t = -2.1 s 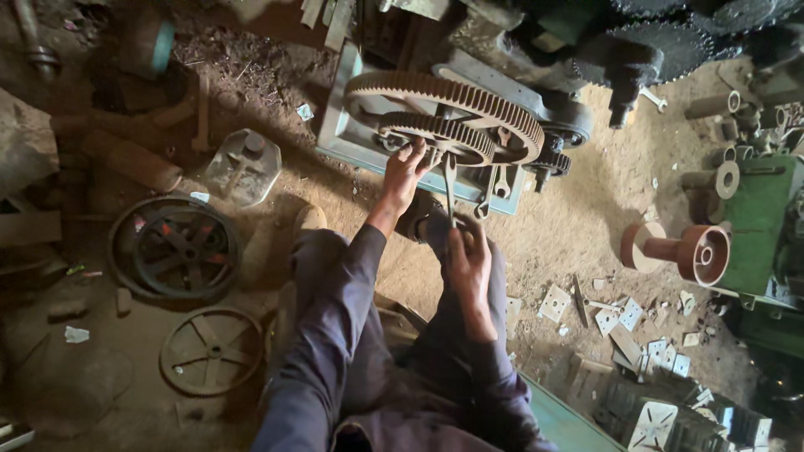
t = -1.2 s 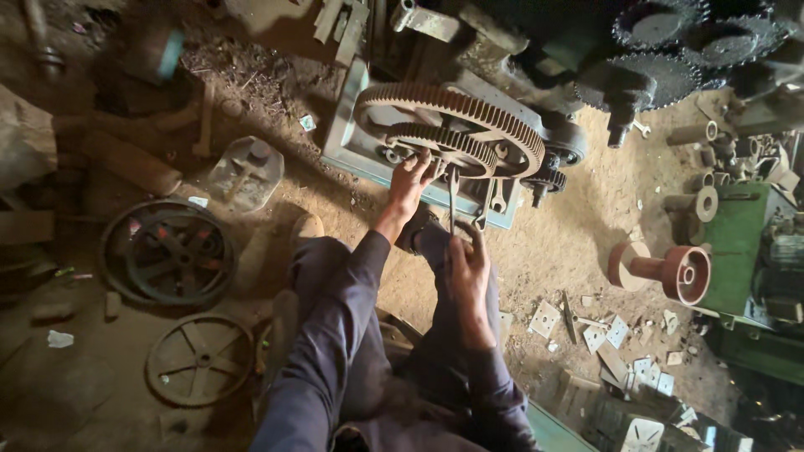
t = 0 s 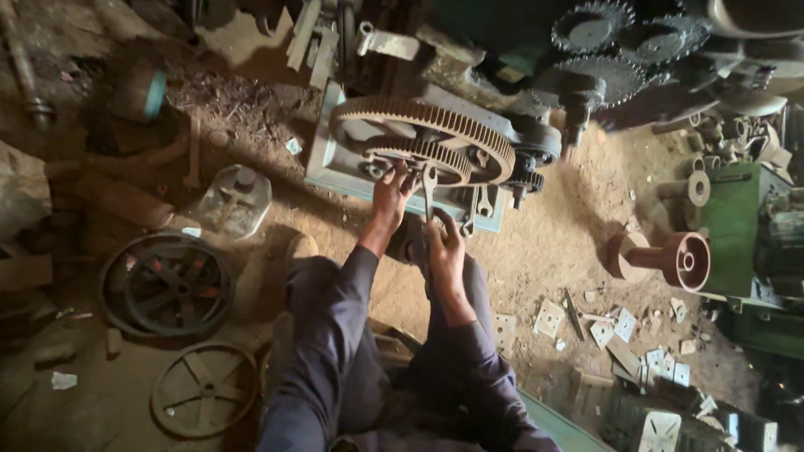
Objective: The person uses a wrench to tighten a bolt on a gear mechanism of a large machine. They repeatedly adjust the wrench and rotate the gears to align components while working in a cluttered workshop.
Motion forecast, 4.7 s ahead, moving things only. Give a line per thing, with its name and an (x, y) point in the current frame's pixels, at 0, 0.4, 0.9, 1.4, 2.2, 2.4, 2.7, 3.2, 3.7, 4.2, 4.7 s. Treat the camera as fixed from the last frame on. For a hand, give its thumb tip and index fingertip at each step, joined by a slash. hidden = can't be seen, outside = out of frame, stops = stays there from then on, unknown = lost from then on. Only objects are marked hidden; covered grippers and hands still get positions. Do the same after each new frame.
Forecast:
large open-ended steel wrench: (430, 198) (424, 202) (407, 257) (406, 216) (368, 213) (410, 181) (379, 177) (411, 190) (424, 174) stops
left hand: (401, 165)/(410, 165) (411, 174)/(414, 181) (388, 173)/(400, 174) (380, 201)/(374, 199) (397, 270)/(385, 251) (394, 276)/(383, 258) (359, 261)/(356, 245) (376, 255)/(378, 248) (377, 272)/(385, 261) (416, 320)/(419, 292) (415, 350)/(409, 323)
right hand: (431, 227)/(433, 214) (430, 222)/(427, 211) (428, 287)/(427, 280) (416, 262)/(417, 242) (423, 250)/(417, 228) (426, 206)/(430, 186) (406, 220)/(404, 213) (421, 215)/(420, 210) (439, 205)/(449, 198) (409, 220)/(412, 215) (400, 228)/(398, 221)

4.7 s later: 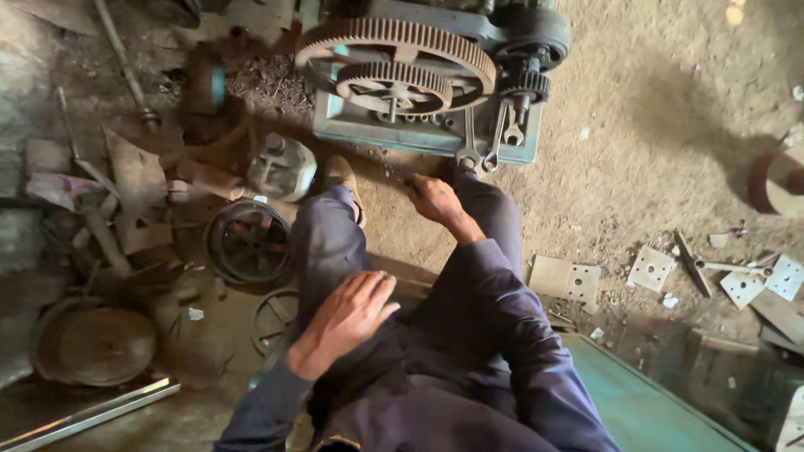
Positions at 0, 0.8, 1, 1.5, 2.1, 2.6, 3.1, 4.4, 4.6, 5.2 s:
dark metal spacer ring: hidden hidden hidden hidden hidden hidden hidden hidden (408, 135) (401, 168)
left hand: (394, 307)/(389, 280) (395, 322)/(393, 287) (394, 325)/(394, 289) (395, 330)/(395, 292) (394, 342)/(395, 307) (409, 298)/(410, 290) (403, 306)/(404, 282) (404, 322)/(400, 301) (406, 323)/(402, 294) (411, 327)/(410, 299)
right hand: (406, 188)/(406, 181) (397, 185)/(401, 180) (395, 187)/(404, 182) (396, 184)/(399, 172) (453, 136)/(453, 120) (448, 126)/(454, 114) (445, 129)/(438, 114) (437, 135)/(430, 127) (406, 127)/(404, 125) (403, 166)/(400, 175)

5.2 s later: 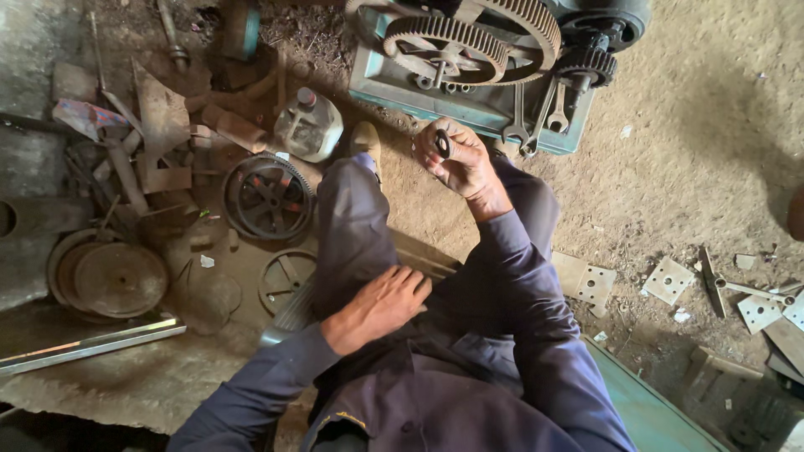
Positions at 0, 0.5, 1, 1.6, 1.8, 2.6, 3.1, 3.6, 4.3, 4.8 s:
dark metal spacer ring: (442, 143) (435, 112) (436, 96) (434, 80) (435, 76) (471, 122) (469, 101) hidden hidden hidden
right hand: (445, 142)/(439, 151) (444, 103)/(445, 111) (451, 91)/(445, 95) (448, 82)/(445, 82) (448, 76)/(446, 77) (460, 119)/(456, 125) (456, 107)/(458, 93) (450, 99)/(458, 94) (464, 107)/(469, 104) (463, 103)/(468, 100)

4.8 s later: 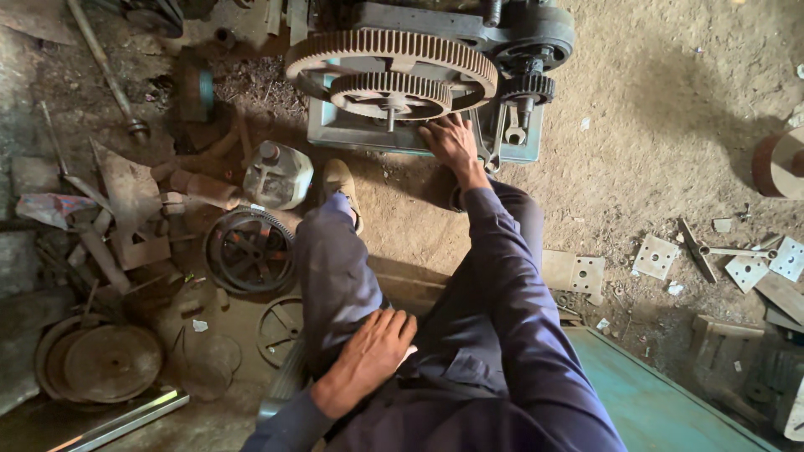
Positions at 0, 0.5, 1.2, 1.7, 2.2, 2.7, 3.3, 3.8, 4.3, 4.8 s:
left hand: (408, 348)/(411, 318) (417, 351)/(415, 318) (420, 347)/(419, 312) (414, 351)/(415, 314) (414, 351)/(413, 319) (415, 361)/(414, 332) (408, 331)/(406, 311) (427, 321)/(428, 296) (425, 345)/(426, 320) (424, 344)/(426, 316)
right hand: (421, 130)/(425, 124) (421, 133)/(428, 125) (372, 137)/(379, 117) (363, 127)/(389, 111) (375, 138)/(395, 138) (391, 153)/(396, 140) (413, 142)/(406, 146) (401, 137)/(403, 142) (418, 134)/(417, 142) (408, 137)/(398, 143)

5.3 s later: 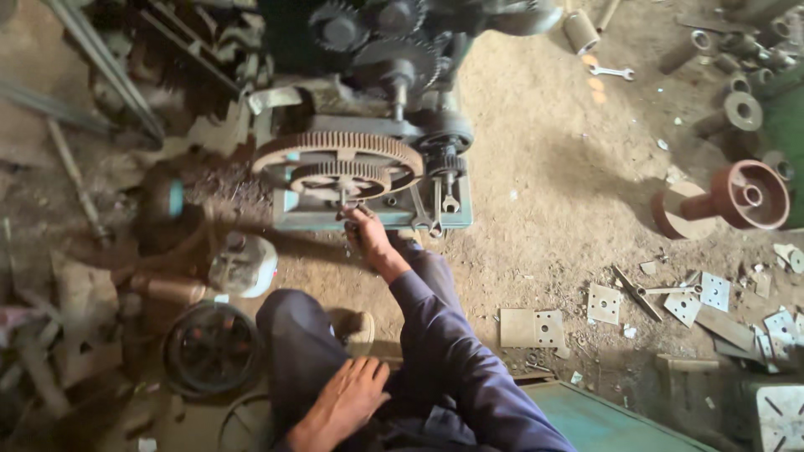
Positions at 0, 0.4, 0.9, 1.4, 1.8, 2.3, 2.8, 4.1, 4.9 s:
left hand: (387, 399)/(383, 376) (377, 396)/(373, 373) (381, 398)/(376, 370) (379, 403)/(379, 368) (375, 404)/(376, 369) (373, 409)/(374, 372) (375, 405)/(373, 371) stops
right hand: (348, 210)/(344, 219) (349, 219)/(343, 218) (349, 211)/(354, 201) (341, 213)/(335, 202) (342, 212)/(340, 201) (343, 208)/(354, 198) (344, 209)/(339, 205) (334, 213)/(351, 202) (335, 211)/(328, 214)

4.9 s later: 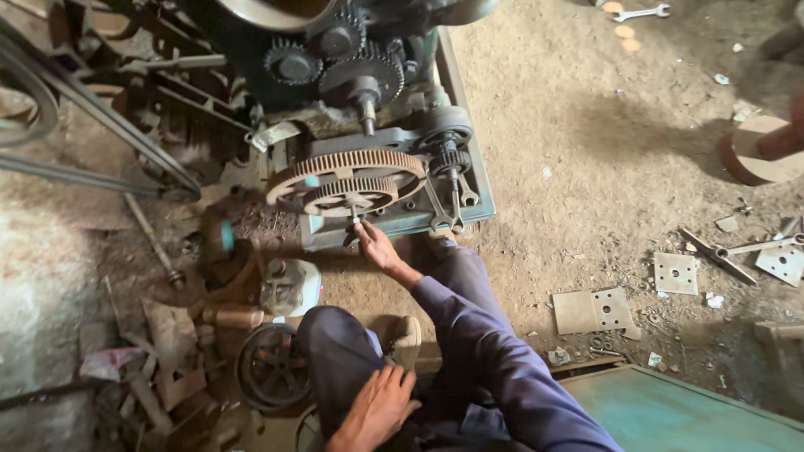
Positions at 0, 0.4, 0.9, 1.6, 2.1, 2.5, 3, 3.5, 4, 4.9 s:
left hand: (418, 407)/(410, 379) (417, 409)/(409, 383) (416, 413)/(408, 383) (419, 413)/(414, 378) (422, 419)/(417, 386) (425, 418)/(419, 389) (428, 420)/(422, 387) (419, 420)/(413, 388) (370, 352)/(363, 329) (337, 268)/(341, 263)
right hand: (355, 227)/(351, 231) (353, 235)/(366, 221) (351, 242)/(356, 228) (365, 219)/(352, 225) (362, 217)/(356, 221) (356, 219)/(359, 214) (366, 215)/(361, 226) (388, 234)/(397, 231) (466, 195)/(471, 187) (488, 192)/(484, 199)

